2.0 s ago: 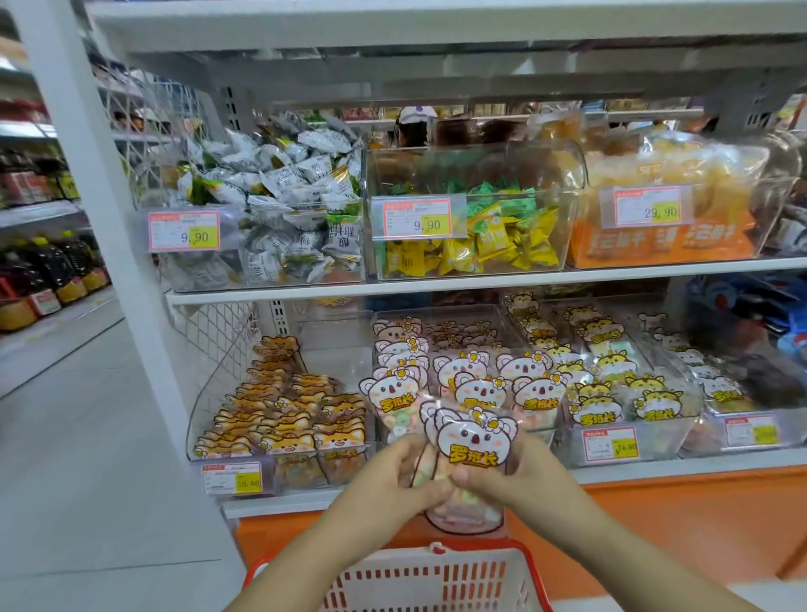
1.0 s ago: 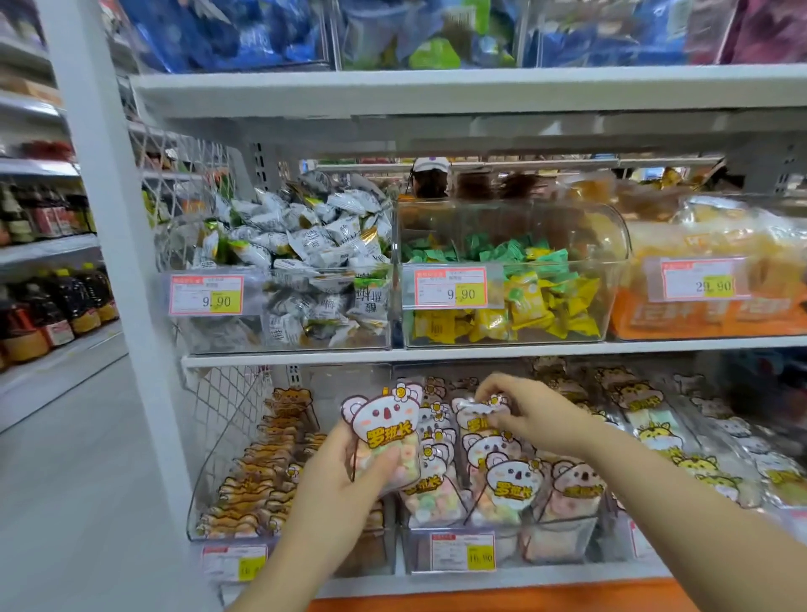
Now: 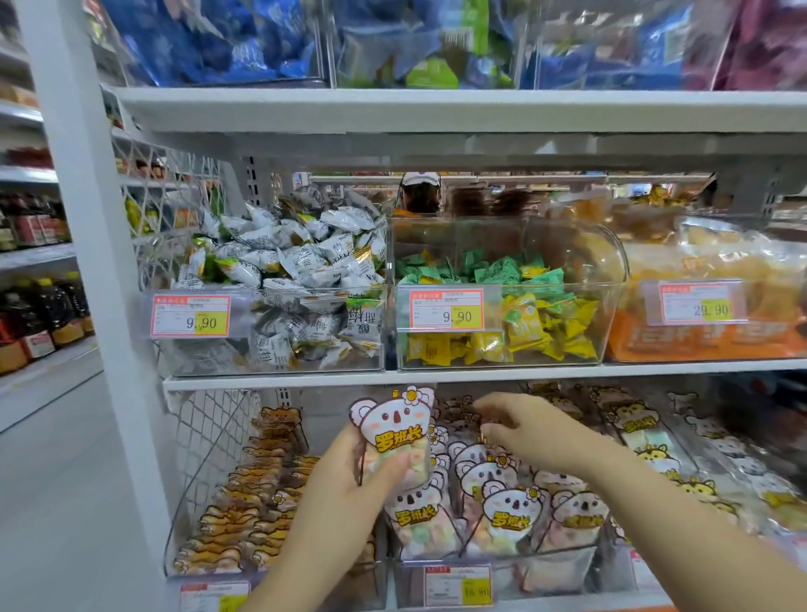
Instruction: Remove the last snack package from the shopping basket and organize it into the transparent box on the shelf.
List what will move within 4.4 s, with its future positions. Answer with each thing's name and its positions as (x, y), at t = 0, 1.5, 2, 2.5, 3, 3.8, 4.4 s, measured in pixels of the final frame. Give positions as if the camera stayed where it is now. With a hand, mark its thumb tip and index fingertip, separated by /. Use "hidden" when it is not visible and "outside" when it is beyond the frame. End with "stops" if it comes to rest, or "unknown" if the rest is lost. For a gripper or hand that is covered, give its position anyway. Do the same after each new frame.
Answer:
koala candy pouch: (397, 438) (474, 437) (476, 436) (471, 441) (476, 429) (489, 446) (481, 452)
left hand: (409, 452)/(404, 427) (475, 508)/(480, 450) (461, 498)/(439, 435) (462, 487)/(442, 432) (484, 471)/(468, 425) (473, 556)/(489, 561) (471, 559)/(496, 565)
right hand: (481, 433)/(468, 411) (492, 416)/(470, 417) (511, 424)/(481, 426) (493, 437)/(497, 459) (485, 410)/(470, 412) (500, 421)/(487, 418) (486, 418)/(471, 420)

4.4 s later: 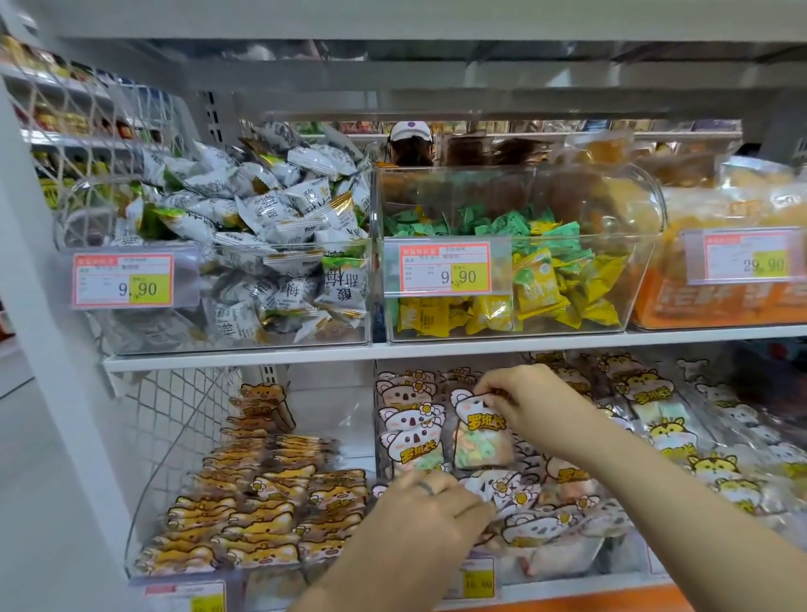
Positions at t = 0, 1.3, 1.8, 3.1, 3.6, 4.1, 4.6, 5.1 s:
left hand: (474, 553)/(500, 556) (468, 550)/(495, 548) (475, 458)/(455, 400) (457, 505)/(472, 476) (483, 490)/(470, 479) (470, 517)/(447, 492) (481, 515)/(478, 469) outside
right hand: (488, 393)/(471, 396) (493, 412)/(493, 431) (502, 433)/(483, 441) (541, 526)/(538, 526) (504, 493)/(493, 488) (524, 467)/(525, 474) (550, 501)/(538, 469) outside

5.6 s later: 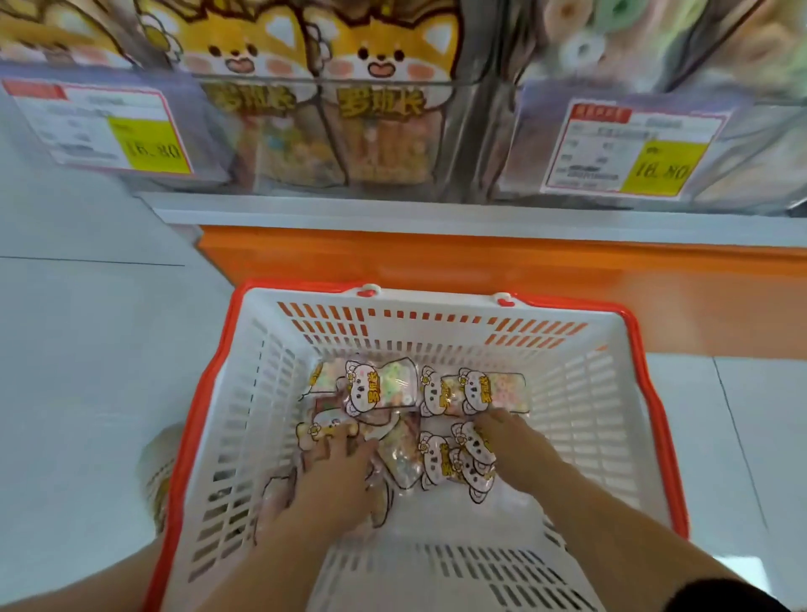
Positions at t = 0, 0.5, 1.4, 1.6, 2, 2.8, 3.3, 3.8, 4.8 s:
koala candy pouch: (485, 448) (488, 489) (511, 510) (508, 474) (632, 395) hidden outside outside outside
koala candy pouch: (479, 477) (479, 520) (495, 535) (489, 507) (555, 422) hidden hidden hidden hidden
left hand: (379, 481)/(373, 437) (377, 474)/(378, 430) (376, 477)/(370, 446) (381, 468)/(372, 476) (528, 400)/(518, 380) unknown
right hand: (499, 457)/(476, 425) (489, 522)/(480, 457) (493, 543)/(494, 474) (483, 514)/(480, 450) (568, 366)/(601, 262) unknown

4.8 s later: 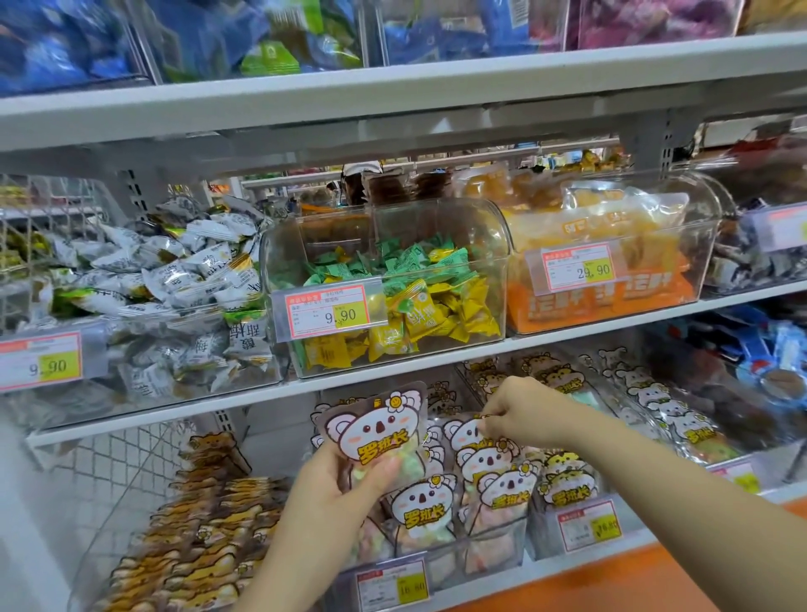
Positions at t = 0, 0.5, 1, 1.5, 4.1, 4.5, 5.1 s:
koala candy pouch: (472, 438) (476, 419) (472, 434) (514, 384) (470, 453) (466, 451) (479, 440)
koala candy pouch: (381, 444) (375, 446) (388, 436) (451, 412) hidden (490, 509) (520, 384)
left hand: (393, 464)/(386, 435) (391, 469)/(384, 433) (400, 453)/(394, 429) (460, 431)/(455, 412) unknown
right hand: (478, 426)/(516, 439) (482, 396)/(486, 421) (474, 414)/(481, 428) (545, 375)/(537, 389) (473, 465)/(456, 432) (463, 453)/(453, 436) (543, 391)/(535, 385)

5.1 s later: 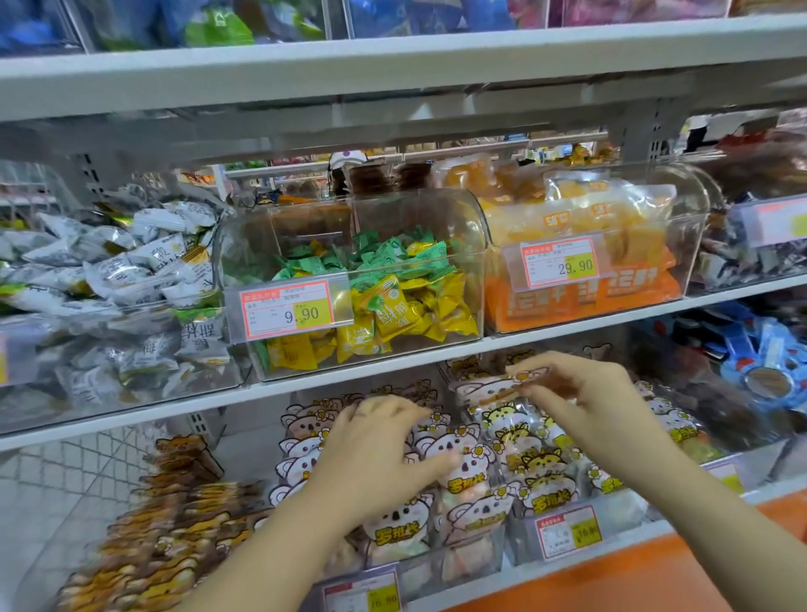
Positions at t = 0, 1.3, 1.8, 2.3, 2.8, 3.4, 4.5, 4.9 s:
koala candy pouch: (496, 390) (439, 431) (443, 436) (429, 433) (429, 433) (429, 433) hidden hidden
left hand: (465, 461)/(439, 409) (464, 559)/(466, 481) (465, 550)/(462, 461) (430, 529)/(400, 404) (422, 519)/(394, 400) outside outside outside
right hand: (521, 396)/(512, 390) (437, 429)/(425, 389) (436, 436)/(429, 414) (451, 556)/(451, 453) (425, 506)/(423, 400) outside outside outside

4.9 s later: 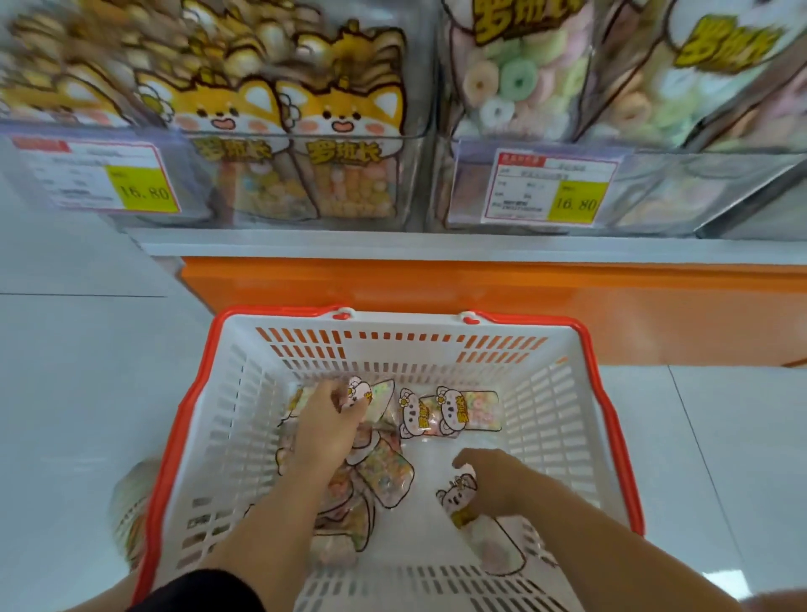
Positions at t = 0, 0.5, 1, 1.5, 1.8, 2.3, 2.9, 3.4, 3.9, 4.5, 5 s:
koala candy pouch: (480, 524) (547, 551) hidden hidden hidden hidden outside outside outside outside outside
koala candy pouch: (369, 401) (379, 429) hidden hidden outside outside (677, 58) (679, 67) (683, 62) (683, 70) (671, 74)
left hand: (363, 404)/(349, 402) (377, 379)/(354, 398) unknown
right hand: (460, 523)/(455, 467) (511, 485)/(493, 436) unknown

